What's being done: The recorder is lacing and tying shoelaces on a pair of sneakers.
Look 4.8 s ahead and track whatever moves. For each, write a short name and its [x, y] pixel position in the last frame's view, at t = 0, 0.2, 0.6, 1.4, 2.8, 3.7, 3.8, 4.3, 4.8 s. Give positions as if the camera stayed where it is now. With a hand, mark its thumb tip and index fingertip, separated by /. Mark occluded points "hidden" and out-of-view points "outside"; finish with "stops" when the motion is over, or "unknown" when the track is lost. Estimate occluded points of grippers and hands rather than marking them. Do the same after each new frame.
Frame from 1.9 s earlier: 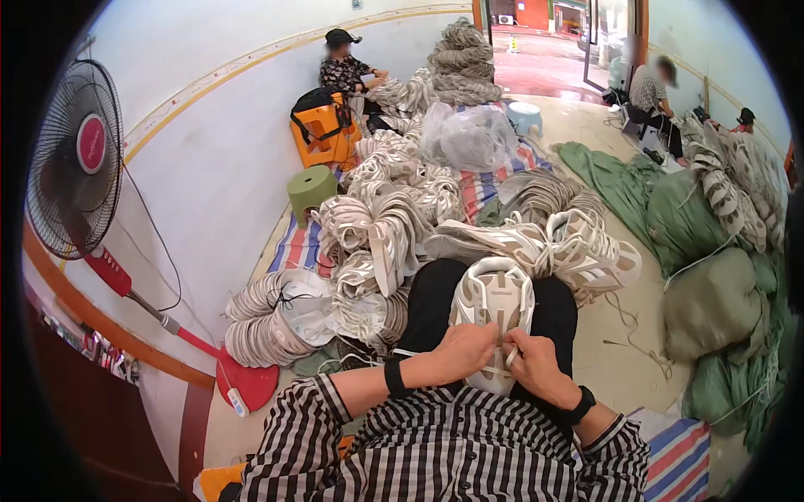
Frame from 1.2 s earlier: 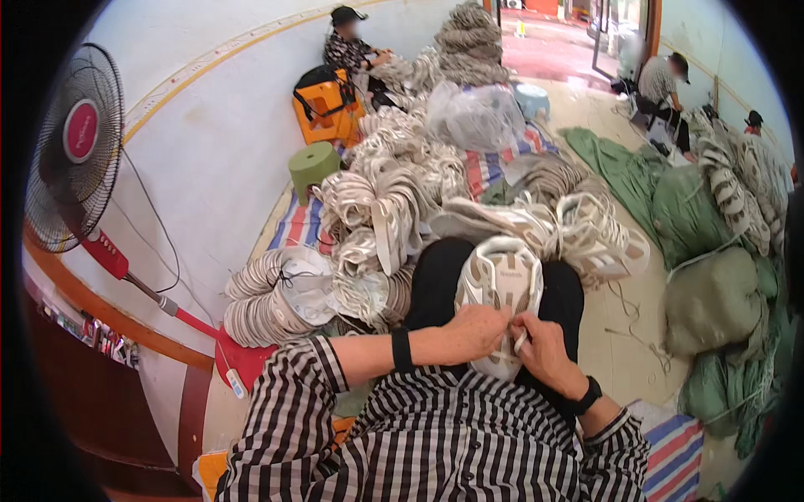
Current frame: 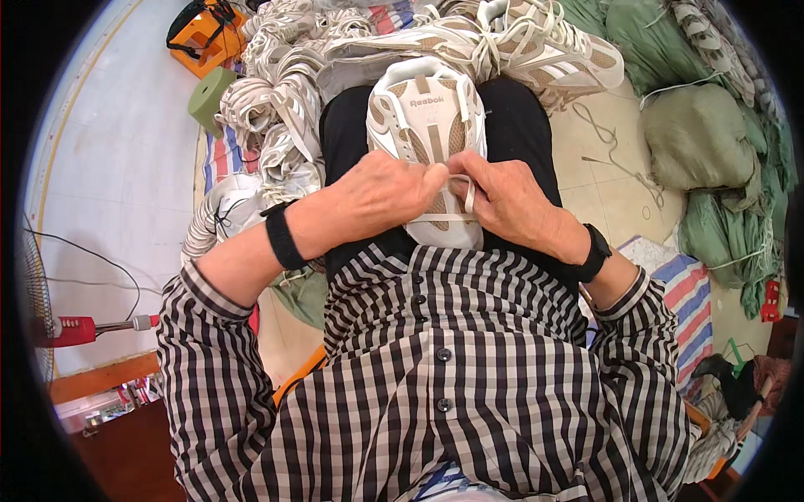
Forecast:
flat white shoelace: [456, 182] [435, 180] [442, 178] [448, 176] [444, 173] [447, 171] [452, 171] [459, 171] [452, 171]
left hand: [425, 186]/[418, 181] [355, 195]/[350, 193] [209, 214]/[204, 212] [256, 204]/[249, 187] [159, 267]/[163, 271] [145, 367]/[148, 369] [146, 370]/[150, 373] [146, 356]/[152, 357] [147, 352]/[153, 357]
right hand: [469, 185]/[460, 172] [463, 204]/[455, 194] [549, 377]/[549, 362] [591, 176]/[587, 159] [686, 208]/[685, 207] [750, 286]/[750, 282] [755, 296]/[755, 295] [761, 337]/[763, 339] [686, 183]/[682, 166]

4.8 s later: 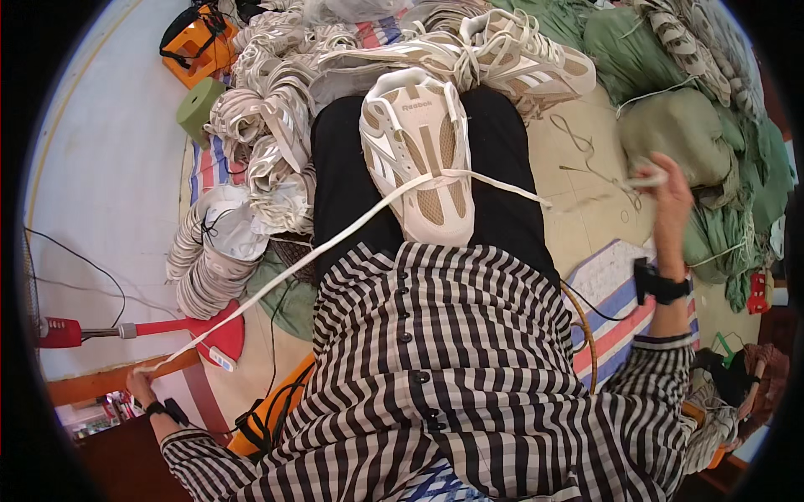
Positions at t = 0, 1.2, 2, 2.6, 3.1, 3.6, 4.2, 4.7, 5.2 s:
white and beige Reebok sneaker: [421, 154] [423, 159] [427, 160] [422, 159] [424, 160] [426, 163] [430, 165] [439, 161] [440, 154]
left hand: [133, 361]/[138, 366] [400, 173]/[398, 172] [408, 190]/[403, 185] [404, 189]/[412, 172] [396, 160]/[410, 138] [405, 199]/[411, 183] [405, 195]/[407, 180] [413, 192]/[414, 179] [424, 185]/[418, 176]
right hand: [659, 178]/[655, 163] [474, 173]/[477, 173] [466, 173]/[471, 171] [471, 175]/[465, 169] [474, 150]/[463, 142] [470, 182]/[458, 172] [462, 173]/[456, 166] [476, 183]/[464, 164] [467, 175]/[465, 165]

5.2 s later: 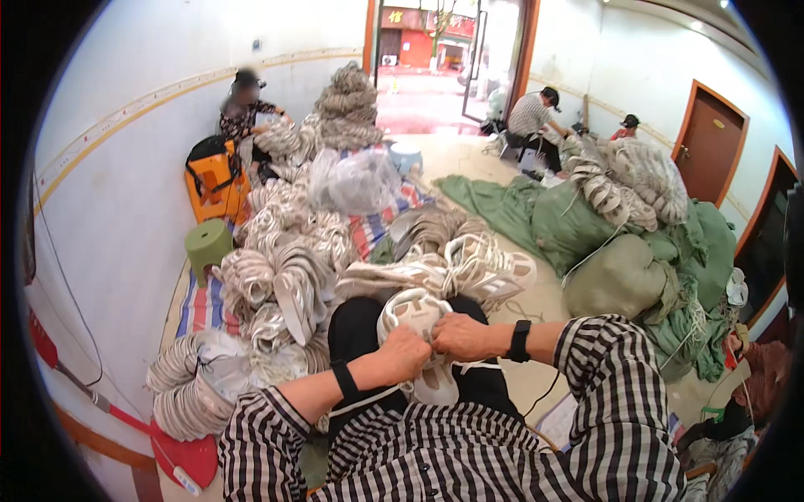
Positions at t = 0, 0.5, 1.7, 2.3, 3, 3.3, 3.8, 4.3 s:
flat white shoelace: [430, 363] [429, 359] [435, 354] [425, 362] [413, 365] [411, 364] [415, 363] [421, 361]
left hand: [418, 365]/[413, 360] [418, 364]/[414, 357] [420, 360]/[413, 357] [412, 356]/[402, 360] [400, 355]/[389, 357] [400, 356]/[389, 358] [403, 347]/[394, 351] [414, 316]/[413, 321]
right hand: [448, 358]/[446, 351] [447, 353]/[447, 347] [429, 324]/[437, 324] [424, 329]/[425, 326] [414, 334]/[415, 330] [414, 335]/[414, 330] [418, 331]/[419, 327] [427, 330]/[429, 327]

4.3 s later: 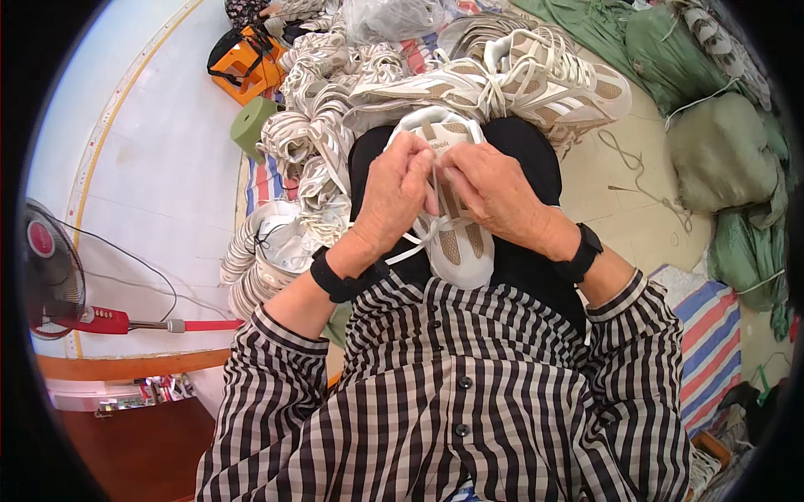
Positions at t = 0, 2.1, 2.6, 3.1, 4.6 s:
white and beige Reebok sneaker: [445, 196] [435, 199] [427, 205] [427, 205] [442, 194]
flat white shoelace: [442, 222] [422, 233] [432, 230] [450, 226] [438, 232]
left hand: [429, 154]/[430, 162] [428, 20]/[425, 24] [456, 128]/[456, 115] [372, 91]/[377, 74] [470, 289]/[490, 273]
right hand: [448, 175]/[453, 169] [452, 171]/[443, 147] [481, 202]/[486, 189] [524, 240]/[528, 242] [400, 187]/[426, 213]

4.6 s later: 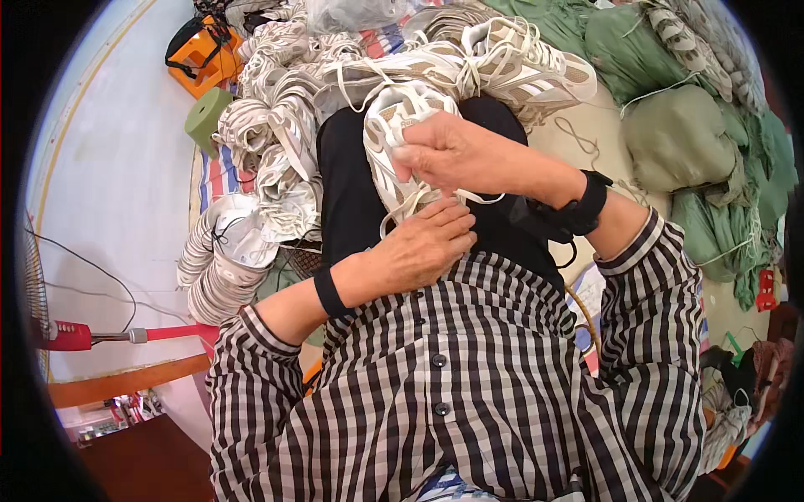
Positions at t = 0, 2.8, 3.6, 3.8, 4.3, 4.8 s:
flat white shoelace: [431, 192] [432, 174] stops
left hand: [453, 258]/[472, 240] [276, 66]/[292, 79] [287, 195]/[290, 192] [381, 206]/[372, 171] [427, 206]/[403, 164] [392, 190]/[382, 166]

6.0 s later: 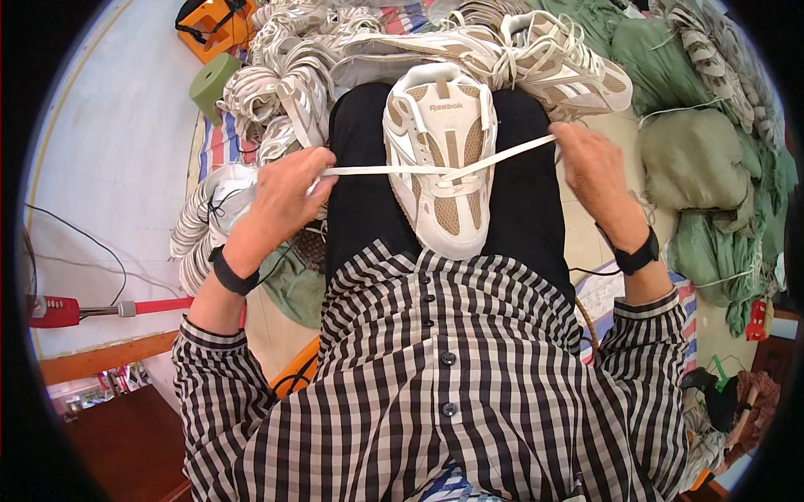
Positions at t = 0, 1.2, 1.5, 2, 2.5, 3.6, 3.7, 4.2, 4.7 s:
left hand: [329, 182]/[330, 168] [150, 276]/[153, 290] [157, 321]/[149, 320] [150, 322]/[152, 324] [166, 300]/[165, 298] [416, 177]/[420, 165] [415, 174]/[420, 161] [422, 171]/[439, 154] [432, 163]/[442, 143]
right hand: [571, 145]/[559, 131] [734, 287]/[736, 277] [736, 311]/[738, 307] [649, 196]/[645, 181] [505, 164]/[503, 158] [494, 166]/[492, 158] [492, 165]/[492, 158] [497, 169]/[491, 158] [496, 147]/[484, 133]

